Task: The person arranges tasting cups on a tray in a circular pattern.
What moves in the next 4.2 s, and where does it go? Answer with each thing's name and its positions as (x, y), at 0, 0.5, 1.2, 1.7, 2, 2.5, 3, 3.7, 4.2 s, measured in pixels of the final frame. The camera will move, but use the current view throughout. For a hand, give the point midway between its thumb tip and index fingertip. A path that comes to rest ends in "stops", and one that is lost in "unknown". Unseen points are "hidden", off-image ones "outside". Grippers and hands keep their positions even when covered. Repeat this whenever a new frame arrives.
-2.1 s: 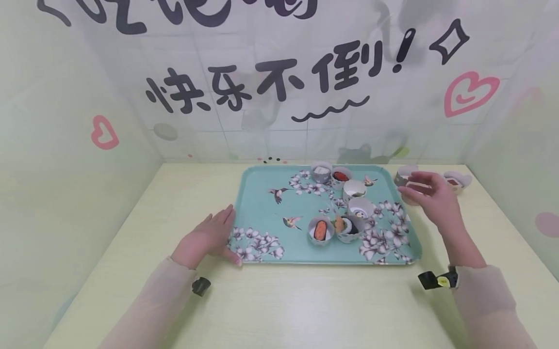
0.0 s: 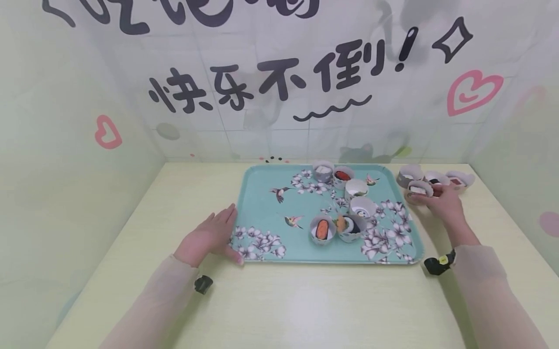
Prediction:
brown tasting cup with white sushi: (419, 192) (419, 192) (421, 193) (424, 190) (420, 188) (406, 184) (381, 182) (338, 189) (311, 197)
right hand: (411, 191) (410, 190) (415, 190) (416, 187) (412, 185) (397, 182) (373, 180) (329, 187) (301, 196)

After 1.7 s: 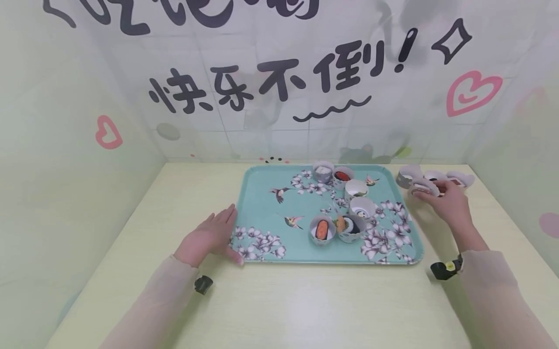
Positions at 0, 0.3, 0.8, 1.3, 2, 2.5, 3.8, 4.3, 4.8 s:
brown tasting cup with white sushi: (424, 190) (420, 188) (406, 185) (381, 183) (338, 189) (311, 197) (300, 219) stops
right hand: (416, 188) (412, 186) (397, 182) (372, 180) (329, 187) (301, 196) (292, 217) (312, 199) (344, 186)

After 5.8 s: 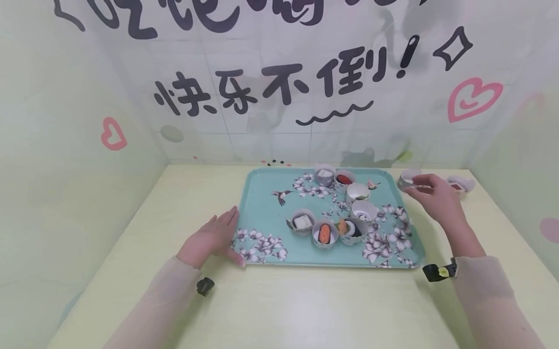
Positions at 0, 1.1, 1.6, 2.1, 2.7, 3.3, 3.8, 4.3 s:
pink tasting cup with red-centered sushi: (460, 185) (460, 185) (460, 188) (460, 187) (460, 188) (464, 189) (462, 185) (439, 174)
right hand: (401, 183) (452, 178) (459, 185) (454, 185) (454, 186) (461, 186) (457, 181) (431, 172)

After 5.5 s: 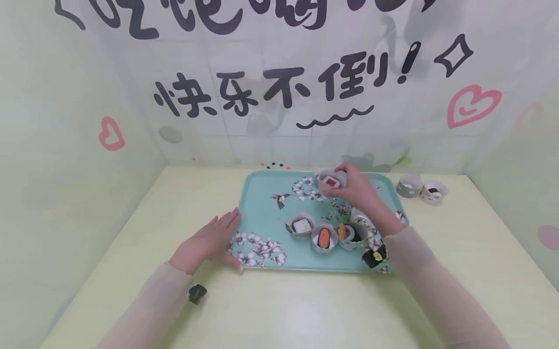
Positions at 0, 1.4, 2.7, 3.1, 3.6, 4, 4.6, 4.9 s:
pink tasting cup with red-centered sushi: (331, 182) (292, 205) (291, 209) stops
right hand: (323, 183) (284, 200) (301, 186) (324, 179) (357, 172) (389, 171) (429, 175) (432, 178)

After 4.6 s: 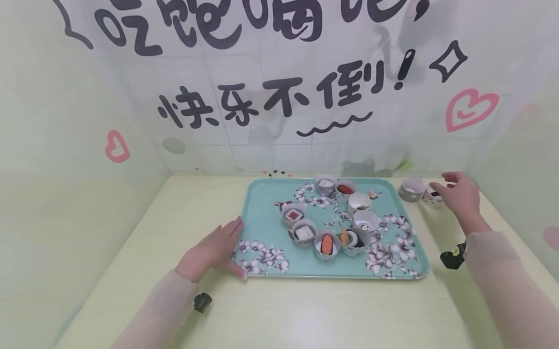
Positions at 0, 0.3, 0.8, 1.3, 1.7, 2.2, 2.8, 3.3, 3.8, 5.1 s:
white tasting cup with rice ball: (433, 197) (433, 197) (436, 197) (438, 197) (442, 196) (441, 186) (406, 176) (367, 171) (331, 173) (298, 198)
right hand: (430, 178) (433, 182) (432, 191) (433, 192) (438, 191) (435, 181) (397, 172) (358, 169) (323, 170) (291, 194)

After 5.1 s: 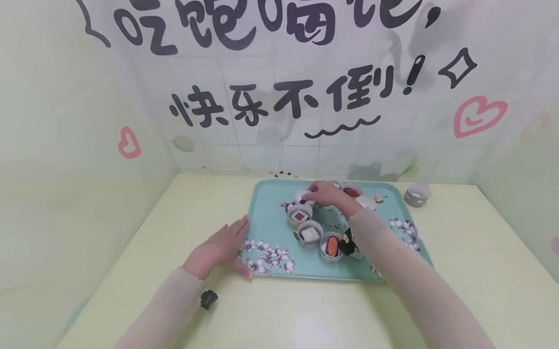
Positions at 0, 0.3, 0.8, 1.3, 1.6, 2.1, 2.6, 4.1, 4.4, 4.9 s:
gray tasting cup with white food: (418, 196) (418, 196) (418, 196) (418, 196) (418, 196) (418, 196) (418, 195) (339, 171) (321, 175) (315, 180)
right hand: (298, 195) (304, 188) (328, 178) (371, 168) (399, 169) (415, 186) (414, 192) (331, 169) (313, 173) (307, 179)

